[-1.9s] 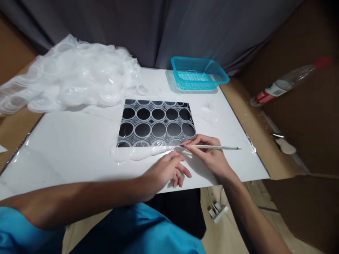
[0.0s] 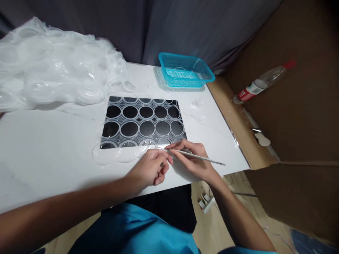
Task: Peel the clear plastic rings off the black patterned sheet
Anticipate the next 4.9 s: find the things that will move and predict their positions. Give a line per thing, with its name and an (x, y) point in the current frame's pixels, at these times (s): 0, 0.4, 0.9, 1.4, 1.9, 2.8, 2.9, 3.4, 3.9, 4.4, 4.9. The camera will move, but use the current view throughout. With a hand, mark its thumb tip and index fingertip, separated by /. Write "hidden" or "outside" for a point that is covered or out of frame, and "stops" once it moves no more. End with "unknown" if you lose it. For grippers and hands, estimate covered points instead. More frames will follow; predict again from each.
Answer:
white craft knife: (196, 157) (197, 154) (198, 152) (197, 142) (196, 141) (201, 148) (200, 148) (196, 146) (194, 142) (196, 141) (197, 137)
left hand: (168, 155)/(170, 162) (168, 151)/(169, 157) (171, 151)/(170, 155) (169, 153)/(171, 159) (168, 153)/(170, 162) (173, 149)/(172, 156) (173, 148)/(172, 155) (169, 149)/(167, 160) (167, 155)/(163, 163) (172, 154)/(164, 162) (174, 152)/(165, 164)
right hand: (172, 152)/(174, 155) (175, 154)/(177, 156) (177, 154)/(178, 156) (177, 152)/(182, 153) (176, 153)/(180, 154) (176, 152)/(178, 152) (175, 151)/(177, 151) (171, 149)/(174, 151) (170, 143)/(172, 145) (172, 144)/(175, 144) (178, 148)/(178, 147)

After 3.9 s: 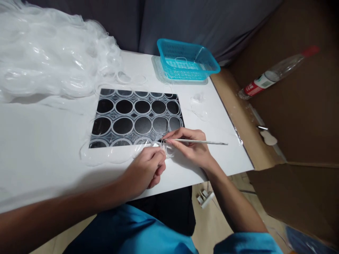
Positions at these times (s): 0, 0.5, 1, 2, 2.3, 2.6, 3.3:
white craft knife: (195, 141) (196, 140) (198, 136) (199, 136) (199, 146) (201, 142) (204, 139)
clear plastic ring: (168, 151) (170, 151) (171, 151) (171, 151) (171, 154) (171, 152) (157, 145)
left hand: (164, 154)/(159, 164) (169, 154)/(161, 163) (171, 152)/(162, 165) (167, 155)/(160, 172) (167, 156)/(160, 171) (167, 154)/(160, 172) (167, 145)/(165, 148)
right hand: (167, 142)/(169, 144) (170, 144)/(172, 144) (176, 149)/(176, 147) (175, 149)/(179, 149) (171, 155)/(172, 157) (172, 150)/(172, 152) (169, 147)/(171, 147)

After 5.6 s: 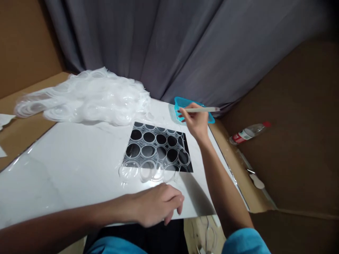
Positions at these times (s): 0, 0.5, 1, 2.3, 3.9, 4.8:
white craft knife: (200, 110) (181, 110) (166, 110) hidden hidden (188, 128)
clear plastic sheet of rings: (155, 154) (156, 154) (158, 156) hidden (157, 164) (157, 165)
left hand: (181, 195)/(177, 213) (137, 129)/(133, 134) unknown

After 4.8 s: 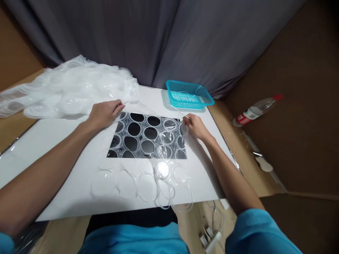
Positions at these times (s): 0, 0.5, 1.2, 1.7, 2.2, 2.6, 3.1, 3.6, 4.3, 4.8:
white craft knife: (180, 112) (179, 106) (188, 110) (186, 121) (188, 118) (176, 114) (185, 112) (181, 112) (180, 110) (149, 119)
left hand: (124, 107)/(122, 108) (122, 105)/(119, 106) (116, 109)/(111, 108) outside (175, 145)/(177, 133) (171, 141)/(171, 129) (159, 120)/(160, 123) (155, 128)/(156, 131) (155, 152)/(159, 139) (152, 152)/(157, 140)
right hand: (184, 118)/(186, 125) (184, 112)/(183, 119) (184, 120)/(180, 121) (179, 119)/(177, 119) (180, 118)/(180, 120) (169, 114)/(171, 116) (173, 113)/(175, 115) (171, 113)/(173, 116) (168, 113)/(170, 117) (137, 125)/(139, 127)

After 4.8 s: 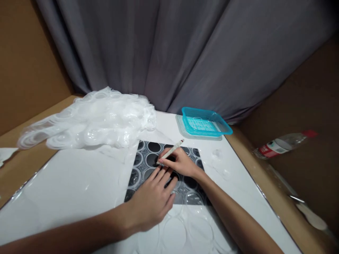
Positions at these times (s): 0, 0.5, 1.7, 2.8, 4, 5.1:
white craft knife: (171, 151) (173, 147) (202, 147) (197, 168) (231, 159) (203, 147)
left hand: (175, 193)/(178, 175) (174, 195)/(177, 177) (192, 178)/(191, 163) (191, 179)/(193, 168) stops
right hand: (159, 158)/(159, 159) (162, 155)/(162, 155) (192, 150)/(191, 151) (191, 163)/(187, 162) (217, 158)/(216, 158) (192, 152)/(195, 154)

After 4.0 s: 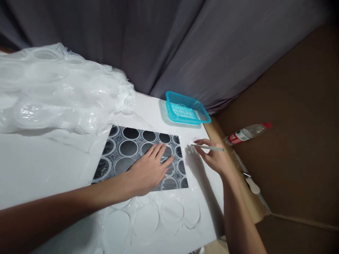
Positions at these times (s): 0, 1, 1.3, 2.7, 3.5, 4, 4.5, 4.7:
white craft knife: (208, 147) (183, 135) (183, 136) (178, 161) (204, 118) (205, 118) (198, 144) (196, 145)
clear plastic ring: hidden (170, 148) (170, 148) (167, 149) (188, 105) (192, 111) hidden hidden
left hand: (167, 170)/(173, 155) (168, 168)/(174, 157) (168, 167)/(174, 156) (167, 169)/(171, 156) (168, 169)/(173, 155) (168, 170)/(174, 157) (176, 153)/(179, 145) (175, 154)/(178, 145)
right hand: (196, 146)/(195, 146) (173, 141)/(175, 143) (172, 141)/(175, 143) (170, 148)/(170, 151) (195, 109)/(195, 112) (198, 114)/(198, 115) (184, 140)/(184, 140) (183, 143)/(183, 143)

